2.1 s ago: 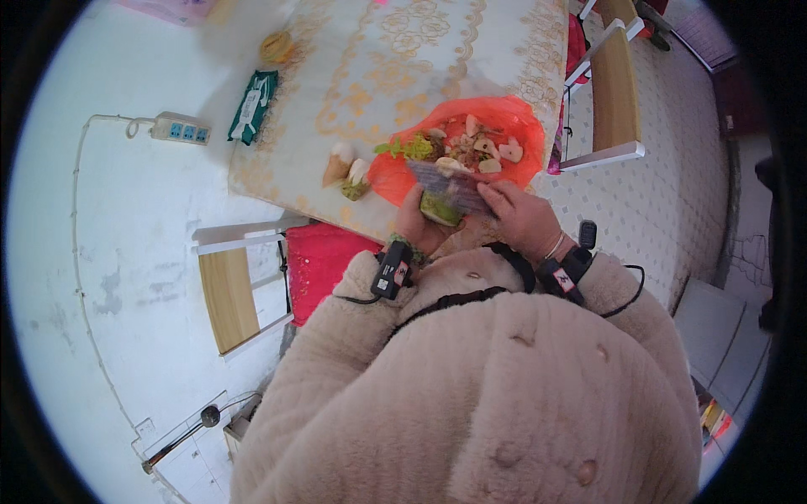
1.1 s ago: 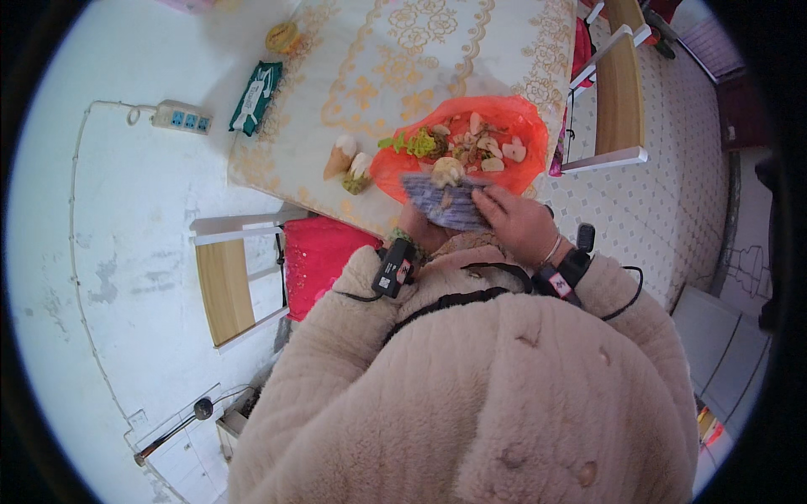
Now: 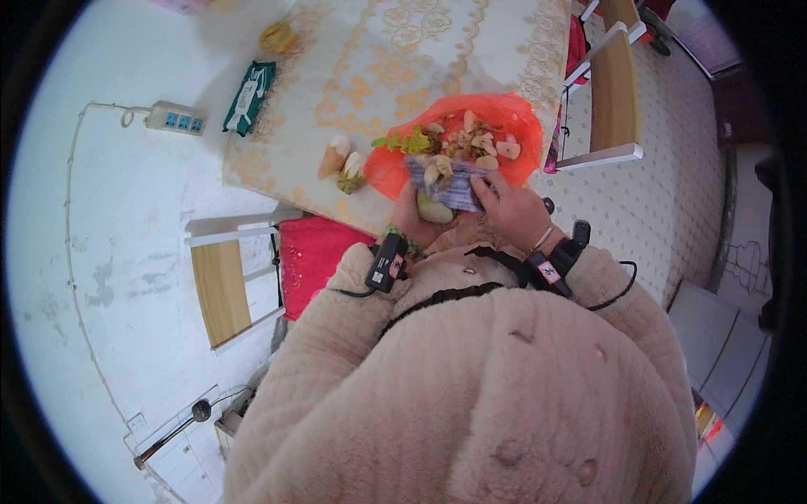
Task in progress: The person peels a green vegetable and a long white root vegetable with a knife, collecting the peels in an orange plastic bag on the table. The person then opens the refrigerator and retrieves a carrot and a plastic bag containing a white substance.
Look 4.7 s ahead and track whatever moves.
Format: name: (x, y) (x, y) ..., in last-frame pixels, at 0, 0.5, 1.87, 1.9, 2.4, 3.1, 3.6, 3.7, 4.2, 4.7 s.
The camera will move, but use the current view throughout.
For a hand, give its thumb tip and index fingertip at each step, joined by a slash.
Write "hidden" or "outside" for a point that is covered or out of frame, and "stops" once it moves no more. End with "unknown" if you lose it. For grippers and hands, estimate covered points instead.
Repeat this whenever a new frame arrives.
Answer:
cleaver with a striped blade: (451, 183) (434, 222) (474, 158) (475, 158) (442, 191) (433, 214) (481, 155) (463, 166) (464, 164) (444, 196)
thick green and white vegetable chunk: (436, 202) (444, 179) (447, 192) (443, 189) (442, 162) (438, 172) (444, 185) (442, 186) (439, 188) (440, 163)
left hand: (416, 171)/(448, 173) (427, 197)/(439, 165) (417, 171)/(447, 174) (416, 171)/(447, 174) (413, 170)/(453, 171) (411, 164)/(452, 164) (419, 167)/(455, 168) stops
right hand: (497, 198)/(485, 172) (482, 231)/(462, 208) (507, 191)/(495, 164) (509, 191)/(496, 163) (483, 212)/(470, 184) (473, 235)/(460, 203) (514, 189)/(503, 161) (499, 204)/(488, 174) (502, 193)/(489, 165) (484, 216)/(468, 188)

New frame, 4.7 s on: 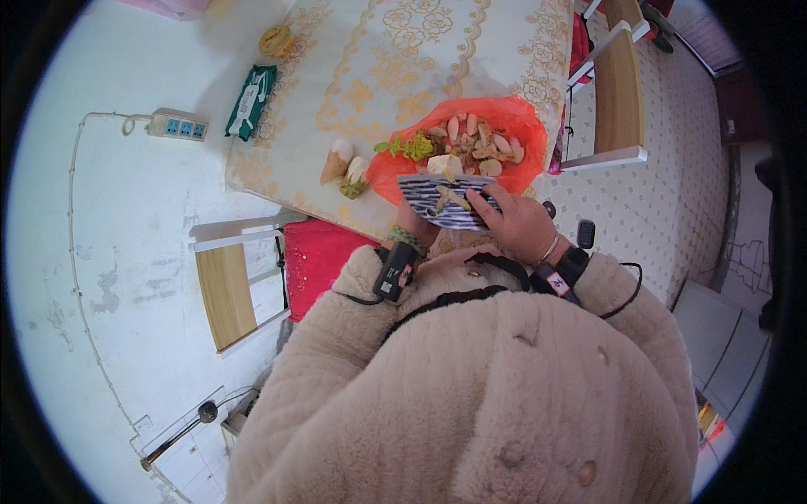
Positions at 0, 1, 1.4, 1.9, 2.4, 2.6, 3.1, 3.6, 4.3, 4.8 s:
cleaver with a striped blade: (448, 202) (442, 222) (453, 188) (484, 161) (446, 208) (456, 190) (442, 221) (490, 158) (491, 174) (536, 196)
thick green and white vegetable chunk: (444, 168) (439, 180) (439, 204) (444, 193) (437, 173) (432, 164) (434, 177) (432, 195) (352, 179) (305, 171)
left hand: (418, 174)/(443, 171) (412, 170)/(448, 169) (422, 175)/(447, 176) (420, 176)/(444, 176) (415, 174)/(438, 169) (422, 171)/(442, 169) (404, 172)/(434, 167) (404, 167)/(436, 167) (323, 139)/(294, 128) (441, 181)/(436, 155)
right hand: (487, 222)/(472, 194) (489, 232)/(469, 209) (500, 217)/(484, 191) (516, 193)/(504, 164) (487, 224)/(468, 197) (494, 211)/(477, 184) (484, 234)/(462, 210) (523, 191)/(511, 162) (521, 204)/(509, 181) (565, 249)/(556, 218)

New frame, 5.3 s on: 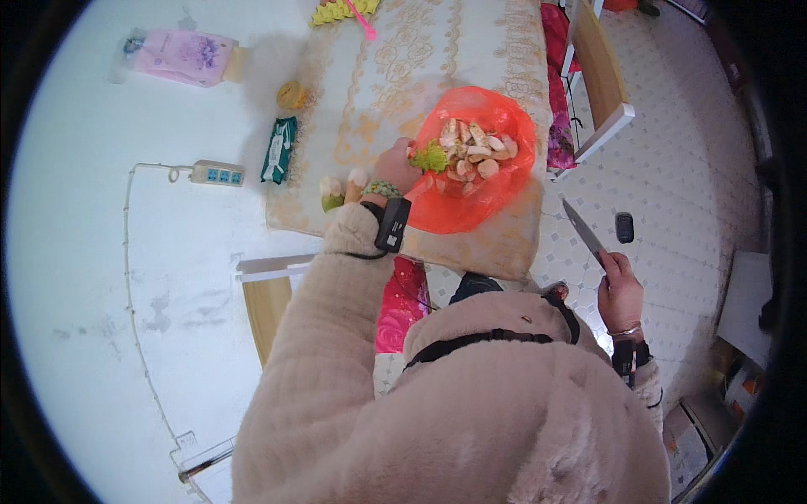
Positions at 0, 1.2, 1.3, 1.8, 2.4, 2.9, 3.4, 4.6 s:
cleaver with a striped blade: (586, 234) (739, 144) (734, 129) (720, 55) hidden hidden outside hidden
left hand: (420, 166)/(410, 145) outside outside (562, 10)/(555, 11) (595, 38)/(586, 36) (563, 193)/(553, 197) (486, 234)/(483, 240) outside
right hand: (609, 280)/(603, 252) (738, 167)/(739, 165) (735, 147)/(737, 149) (728, 69)/(728, 70) unknown

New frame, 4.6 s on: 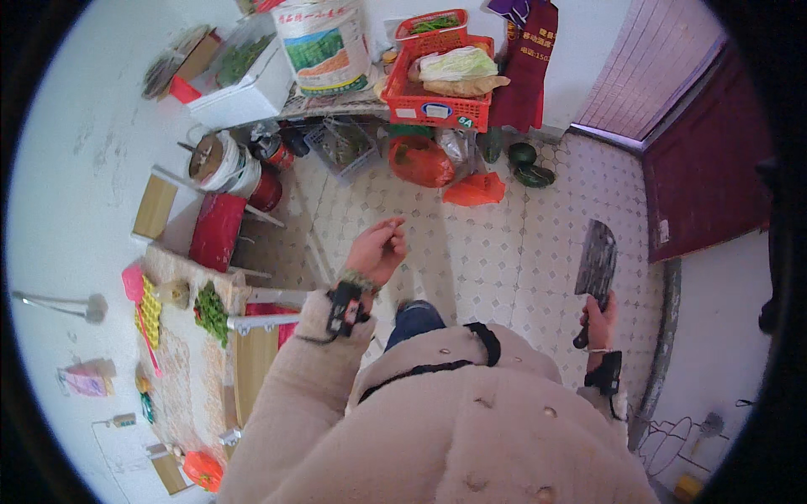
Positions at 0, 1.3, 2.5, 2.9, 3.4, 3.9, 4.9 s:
cleaver with a striped blade: (596, 265) (603, 156) (281, 441) (252, 499) (212, 473) (188, 463) (188, 463)
long white root vegetable: (464, 86) (488, 67) outside outside outside (160, 475) (173, 460)
left hand: (392, 225)/(399, 220) (474, 65)/(487, 79) outside outside outside (176, 473)/(169, 468) (180, 458)/(178, 451)
right hand: (589, 297)/(597, 287) (615, 176)/(616, 170) (303, 438)/(300, 433) (266, 498)/(262, 493) (226, 479)/(223, 474) (202, 477)/(201, 471) (197, 474)/(194, 466)

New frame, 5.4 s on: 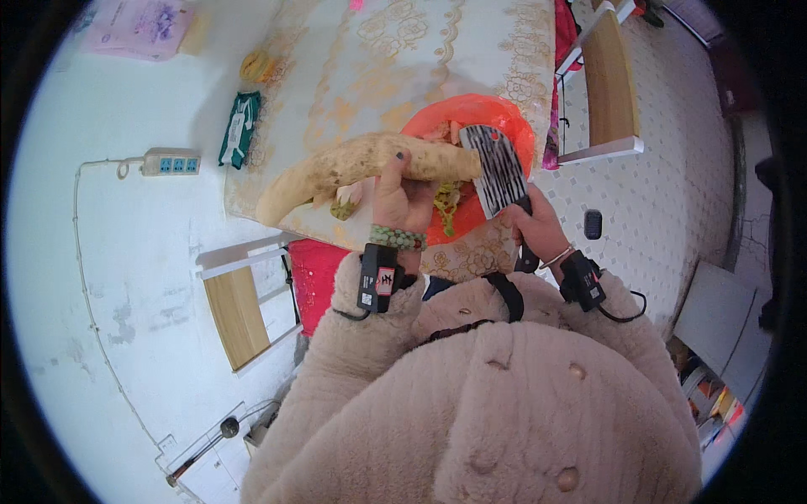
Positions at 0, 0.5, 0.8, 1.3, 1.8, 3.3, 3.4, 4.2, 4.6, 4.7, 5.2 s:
cleaver with a striped blade: (496, 170) (604, 91) (672, 108) (633, 99) (606, 108) (450, 216) (450, 216) (448, 208) (449, 204) (448, 204) (473, 186)
long white root vegetable: (385, 156) (495, 122) (531, 159) (518, 166) (509, 174) (417, 239) (416, 239) (406, 251) stops
left hand: (406, 157)/(409, 143) (489, 181)/(470, 140) (496, 195)/(491, 151) (496, 205)/(475, 165) (489, 208)/(473, 173) (419, 268)/(402, 236) (418, 269)/(402, 237) (406, 277)/(393, 248) (405, 278)/(393, 249) (404, 279)/(391, 249) (397, 274)/(385, 239)
right hand: (510, 207)/(511, 197) (615, 131)/(582, 106) (666, 144)/(651, 112) (630, 146)/(626, 121) (606, 154)/(601, 133) (503, 228)/(495, 212) (502, 229)/(493, 212) (495, 218)/(490, 208) (494, 216)/(489, 204) (493, 215)/(488, 204) (515, 203)/(512, 193)

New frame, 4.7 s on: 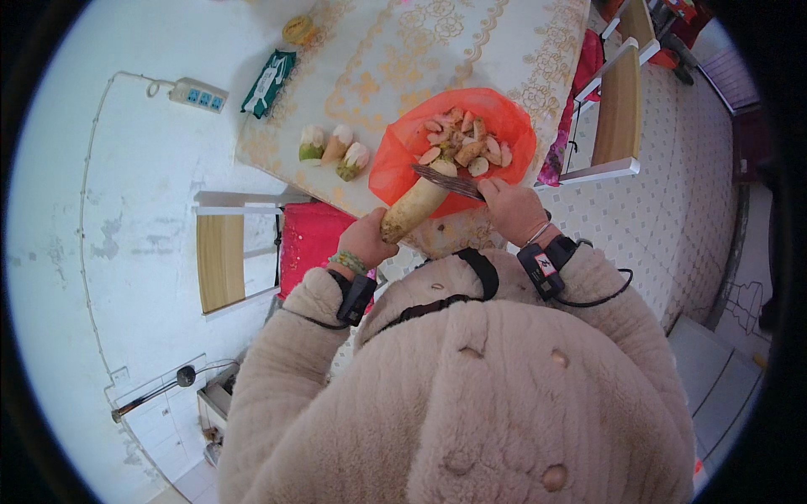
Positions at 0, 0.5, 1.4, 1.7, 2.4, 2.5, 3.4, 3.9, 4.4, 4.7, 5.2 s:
cleaver with a striped blade: (450, 183) (476, 173) (511, 155) (484, 160) (451, 185) (454, 187) (449, 188) (501, 162) (526, 166) (514, 159) (499, 169)
long white root vegetable: (398, 223) (396, 218) (396, 209) (396, 213) (387, 241) (383, 245) (377, 253) (379, 181) (375, 149) (388, 168) (439, 189)
left hand: (394, 247)/(388, 217) (389, 240)/(384, 205) (407, 219)/(401, 200) (401, 218)/(407, 201) (396, 230)/(404, 217) (392, 233)/(399, 220) (391, 262)/(391, 211) (374, 158)/(368, 132) (378, 164)/(386, 129) (349, 177)/(356, 134) (409, 165)/(428, 152)
right hand: (490, 201)/(487, 190) (512, 197)/(511, 187) (524, 202)/(520, 180) (514, 213)/(504, 173) (490, 212)/(470, 189) (491, 212)/(472, 190) (486, 217)/(469, 190) (518, 205)/(517, 168) (531, 213)/(537, 178) (522, 209)/(528, 175) (516, 220)/(516, 186)

